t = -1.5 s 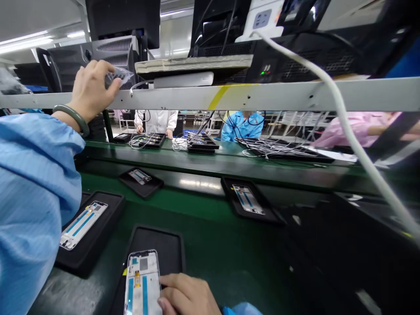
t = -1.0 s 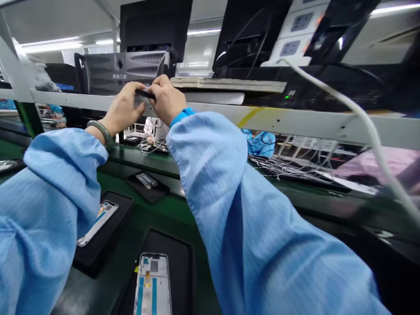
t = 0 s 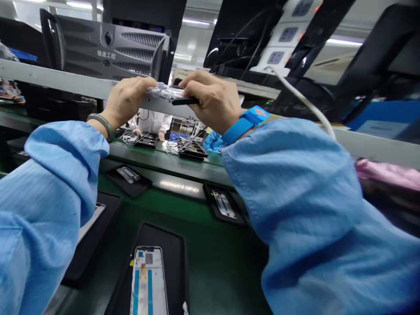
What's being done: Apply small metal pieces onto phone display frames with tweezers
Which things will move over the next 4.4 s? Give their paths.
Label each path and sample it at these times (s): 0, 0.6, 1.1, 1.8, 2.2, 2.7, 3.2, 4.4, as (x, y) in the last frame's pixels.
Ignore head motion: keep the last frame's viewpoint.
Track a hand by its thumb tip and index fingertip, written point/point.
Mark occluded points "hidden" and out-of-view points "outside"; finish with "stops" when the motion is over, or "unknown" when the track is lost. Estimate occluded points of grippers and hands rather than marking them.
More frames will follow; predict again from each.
clear sheet of small metal pieces: (167, 92) (258, 117) (248, 291) outside outside outside outside outside
black tweezers: (185, 101) (386, 181) outside (229, 310) (208, 266) (238, 272) (234, 274) (248, 277)
left hand: (150, 90)/(154, 86) (154, 86)/(157, 84) (186, 184)/(183, 149) (203, 314)/(200, 281) (206, 307)/(206, 287) (222, 265)/(217, 247) (224, 271)/(216, 256) (228, 275)/(218, 271)
right hand: (181, 94)/(182, 99) (345, 156)/(324, 156) outside outside/(209, 293) (201, 268)/(197, 253) (230, 271)/(224, 258) (222, 273)/(218, 257) (228, 270)/(224, 279)

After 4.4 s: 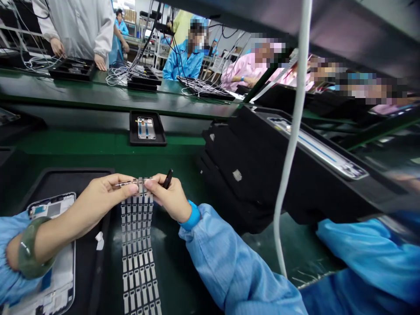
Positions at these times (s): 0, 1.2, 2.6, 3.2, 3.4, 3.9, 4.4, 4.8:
clear sheet of small metal pieces: (139, 249) (149, 248) (145, 184) stops
black tweezers: (167, 179) (169, 203) (176, 165) (173, 160) (148, 164) (100, 166) (76, 182) (68, 189)
small metal piece: hidden hidden hidden (151, 169) (134, 172) (68, 183) (40, 210) (38, 218)
left hand: (140, 186)/(139, 185) (142, 186)/(134, 162) (158, 224)/(164, 200) (158, 191)/(154, 188) (123, 184)/(118, 199) (47, 193)/(56, 159) (32, 216)/(40, 200) (29, 249)/(40, 246)
right hand: (143, 180)/(147, 189) (148, 208)/(150, 210) (165, 163)/(169, 166) (164, 151)/(166, 155) (128, 158)/(134, 161) (79, 159)/(92, 167) (44, 187)/(68, 189) (35, 197)/(62, 195)

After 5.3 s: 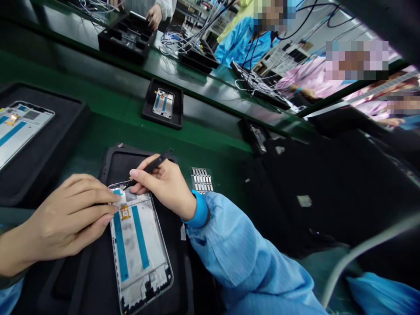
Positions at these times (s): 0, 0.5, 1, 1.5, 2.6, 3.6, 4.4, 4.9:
black tweezers: (150, 168) (147, 168) (151, 161) (147, 167) (146, 174) (144, 170) (138, 168) (137, 178)
left hand: (104, 212)/(119, 210) (110, 225)/(124, 205) stops
right hand: (126, 169)/(137, 171) (119, 180)/(134, 173) (125, 168)/(136, 163) (123, 176)/(130, 171) (125, 178)/(129, 178) (120, 176)/(127, 174) (117, 177)/(122, 174) (120, 178)/(122, 178)

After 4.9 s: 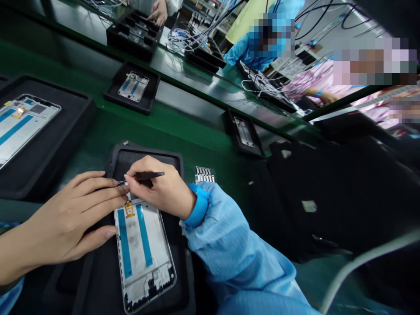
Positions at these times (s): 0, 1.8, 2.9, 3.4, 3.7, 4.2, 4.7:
black tweezers: (143, 177) (257, 155) (229, 168) (224, 166) (225, 166) (262, 174) (214, 173)
black tray with phone display frame: (133, 87) (146, 92) (134, 247) stops
small metal piece: hidden hidden hidden hidden hidden (227, 175) (170, 189)
left hand: (112, 222)/(129, 202) (134, 106)/(131, 108) unknown
right hand: (126, 176)/(128, 176) (254, 148)/(237, 162) (216, 162)/(220, 166) (213, 161)/(217, 166) (213, 160)/(217, 164) (260, 166)/(245, 168) (189, 173)/(184, 172)

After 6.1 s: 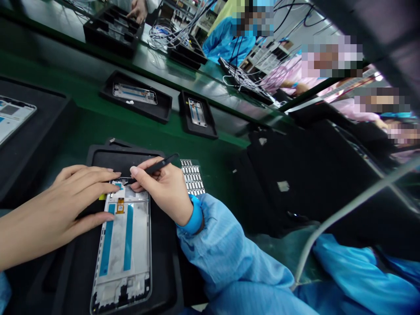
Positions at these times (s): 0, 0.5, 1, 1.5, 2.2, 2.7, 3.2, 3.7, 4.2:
black tweezers: (152, 169) (147, 165) (156, 161) (153, 166) (151, 166) (149, 169) (142, 164) (154, 162) (145, 170)
left hand: (111, 214)/(121, 191) (114, 209)/(127, 194) (118, 212)/(126, 187) (116, 210)/(126, 185) (117, 211)/(125, 185) (117, 210)/(126, 185) (116, 213)/(125, 184) (114, 221)/(125, 187) (117, 221)/(125, 186)
right hand: (126, 170)/(136, 172) (120, 173)/(131, 171) (132, 161)/(140, 160) (131, 168)/(136, 165) (131, 167)/(134, 168) (130, 169)/(132, 169) (126, 169)/(128, 169) (129, 166)/(136, 166) (121, 173)/(127, 173)

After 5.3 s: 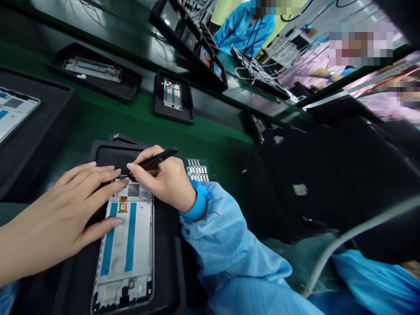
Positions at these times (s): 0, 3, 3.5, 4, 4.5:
black tweezers: (151, 162) (230, 163) (213, 150) stops
right hand: (128, 165)/(136, 165) (216, 155)/(220, 160) (199, 146)/(205, 150) stops

